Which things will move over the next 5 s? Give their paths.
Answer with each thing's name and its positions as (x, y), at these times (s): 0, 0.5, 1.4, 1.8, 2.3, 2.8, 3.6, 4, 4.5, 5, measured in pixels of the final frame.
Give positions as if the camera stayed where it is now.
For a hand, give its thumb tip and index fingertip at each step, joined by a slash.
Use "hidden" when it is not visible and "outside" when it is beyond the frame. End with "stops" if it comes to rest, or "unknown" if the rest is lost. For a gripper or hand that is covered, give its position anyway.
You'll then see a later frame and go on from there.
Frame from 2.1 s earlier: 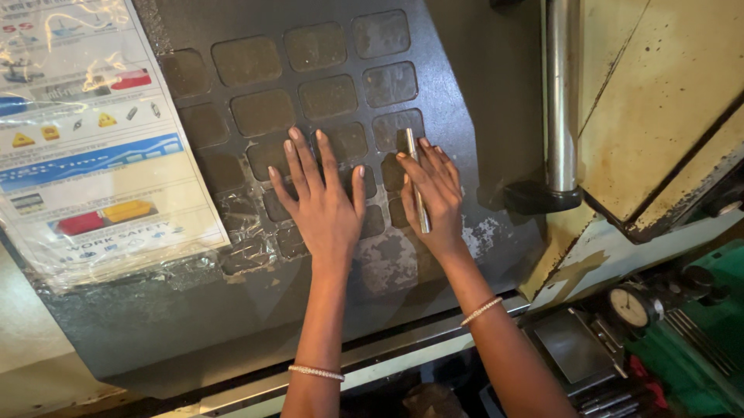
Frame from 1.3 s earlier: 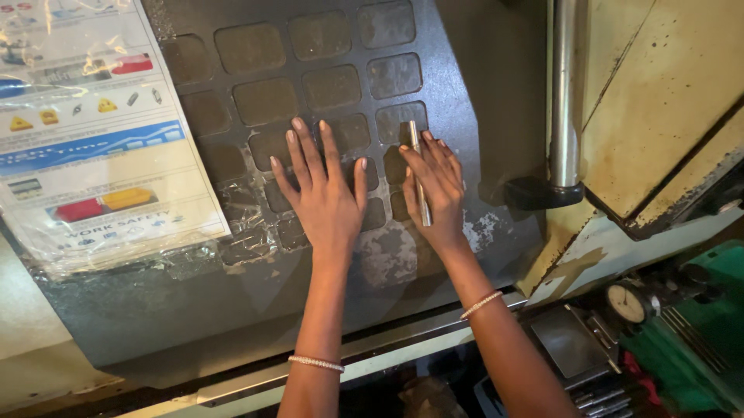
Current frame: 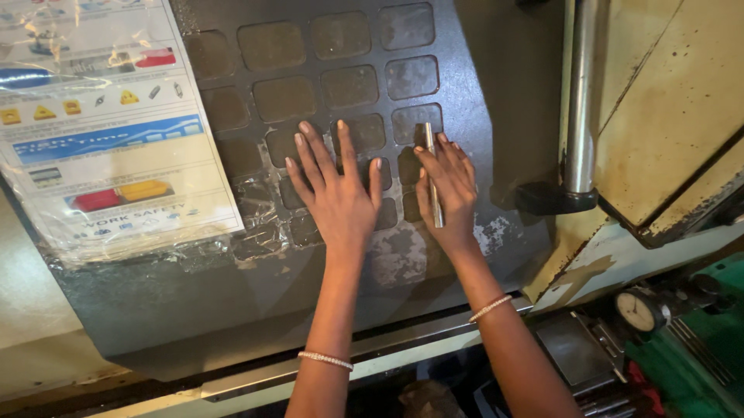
gray sliding machine door with window grid and handle: (358, 134) (358, 134) (358, 134) (358, 134) (358, 134) (358, 134) (357, 146) (334, 150) (257, 148) (137, 157)
shiny steel rod: (432, 174) (433, 175) (431, 175) (431, 175) (431, 179) (464, 206) (625, 242) (600, 240) (531, 246) (501, 232)
left hand: (376, 160)/(339, 123) (375, 160)/(335, 125) (374, 160)/(321, 129) unknown
right hand: (425, 171)/(420, 148) (426, 171)/(419, 148) (424, 171)/(419, 149) (423, 172)/(418, 149) (423, 177)/(419, 152) (452, 197)/(453, 174) (609, 228)/(617, 208) (587, 227)/(592, 207) (516, 235)/(512, 215) (488, 223)/(484, 203)

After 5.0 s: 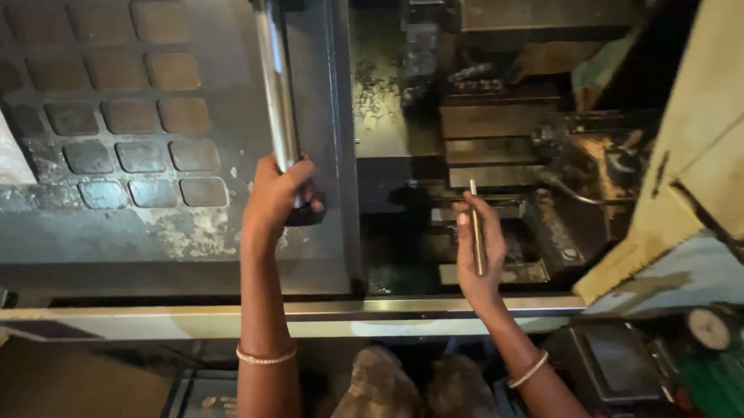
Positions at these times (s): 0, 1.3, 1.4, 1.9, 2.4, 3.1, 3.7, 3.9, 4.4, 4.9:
gray sliding machine door with window grid and handle: (129, 116) (62, 103) (64, 105) (66, 103) (68, 100) (66, 99) (81, 100) stops
shiny steel rod: (477, 228) (361, 138) (370, 140) (370, 133) (355, 142) (353, 135) stops
shiny steel rod: hidden hidden (361, 166) (363, 169) (364, 172) (374, 148) (389, 147) stops
left hand: (310, 165)/(309, 170) (269, 165)/(261, 169) (269, 164)/(261, 169) (270, 165)/(265, 169) (272, 166)/(266, 169) (273, 163)/(265, 163) (273, 157)/(258, 155) (272, 156)/(260, 162) stops
right hand: (462, 216)/(467, 196) (378, 135)/(372, 140) (393, 132)/(380, 135) (398, 117)/(392, 131) (380, 129)/(371, 137) (366, 139)/(377, 136) stops

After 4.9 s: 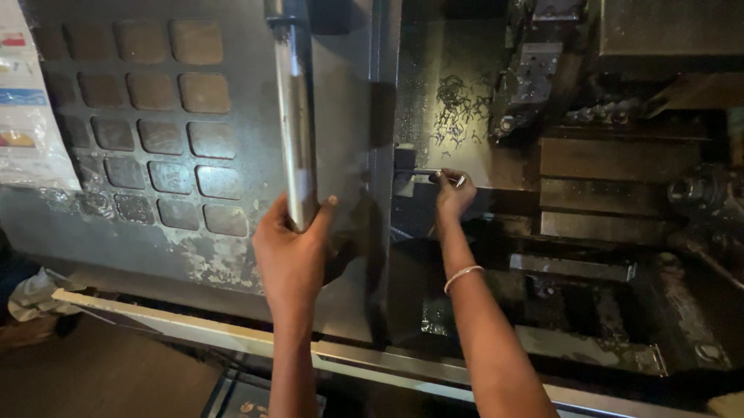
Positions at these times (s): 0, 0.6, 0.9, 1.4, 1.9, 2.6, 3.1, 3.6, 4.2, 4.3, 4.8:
gray sliding machine door with window grid and handle: (160, 136) (160, 141) (166, 134) (174, 165) (167, 158) (254, 146) (345, 166) (389, 164) stops
shiny steel rod: (458, 182) (453, 180) (421, 223) (396, 272) (446, 302) (494, 341) outside outside outside outside outside
left hand: (330, 200)/(317, 204) (330, 199)/(317, 205) (329, 198)/(318, 205) (316, 205)/(313, 210) (292, 193)/(291, 196) (404, 210)/(397, 220) (561, 247)/(540, 252) (653, 264)/(620, 250) stops
right hand: (439, 174)/(445, 172) (434, 173)/(440, 171) (439, 195)/(433, 197) (414, 236)/(408, 241) (459, 254)/(452, 257) (514, 300)/(504, 299) (620, 382)/(623, 381) outside outside outside outside

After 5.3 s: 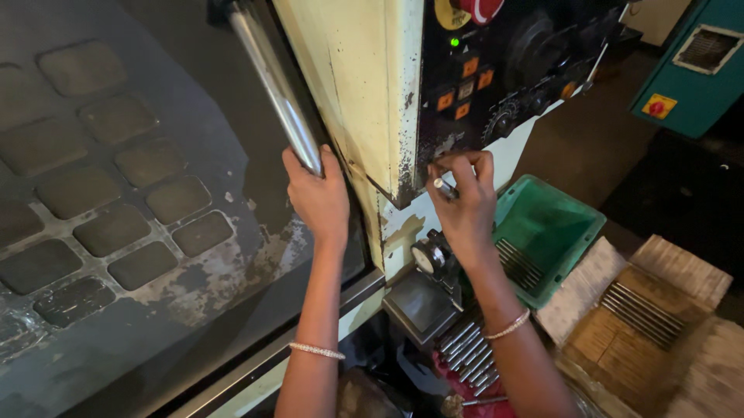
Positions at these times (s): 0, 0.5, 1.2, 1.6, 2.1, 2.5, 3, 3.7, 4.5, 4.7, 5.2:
shiny steel rod: (445, 188) (466, 181) (441, 196) (444, 196) (455, 186) (450, 199) (443, 195) (407, 254) (421, 292) (424, 291) (426, 295)
left hand: (323, 147)/(303, 146) (323, 149)/(304, 151) (325, 149)/(306, 149) (324, 149)/(304, 149) (322, 149)/(301, 151) (322, 151)/(301, 150) (323, 152)/(303, 151) (346, 174)/(303, 159) (345, 191)/(308, 172) stops
right hand: (430, 174)/(442, 165) (454, 180)/(446, 161) (432, 171)/(444, 168) (435, 173)/(443, 165) (454, 185)/(443, 163) (438, 178)/(441, 165) (432, 177)/(439, 164) (402, 264)/(399, 250) (416, 300)/(416, 290) (416, 305)/(421, 298) (419, 309)/(421, 305)

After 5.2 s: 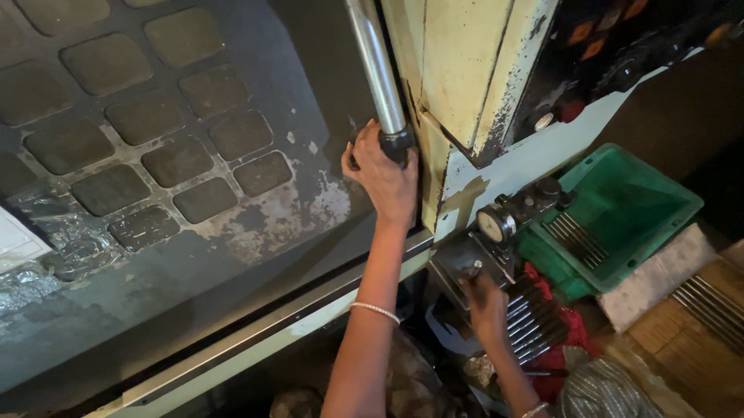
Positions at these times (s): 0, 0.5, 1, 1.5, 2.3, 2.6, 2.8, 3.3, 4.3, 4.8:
shiny steel rod: (475, 269) (480, 260) (484, 258) (484, 255) (484, 254) (492, 258) (502, 263) (486, 261) (431, 285) (434, 288)
small metal gauge block: hidden hidden hidden hidden hidden hidden hidden hidden (410, 289) (424, 309)
left hand: (410, 150)/(375, 125) (412, 151)/(377, 126) (412, 151)/(378, 125) (411, 152)/(379, 125) (410, 152)/(379, 127) (411, 152)/(378, 127) (412, 152)/(377, 128) (407, 165)/(373, 138) (386, 302)/(391, 290) (413, 302)/(420, 313)
right hand: (465, 283)/(468, 279) (470, 272)/(473, 267) (477, 271)/(477, 263) (479, 266)/(480, 259) (475, 266)/(480, 259) (488, 270)/(497, 258) (494, 260)/(511, 251) (495, 268)/(501, 255) (419, 291)/(425, 290) (423, 300)/(425, 294)

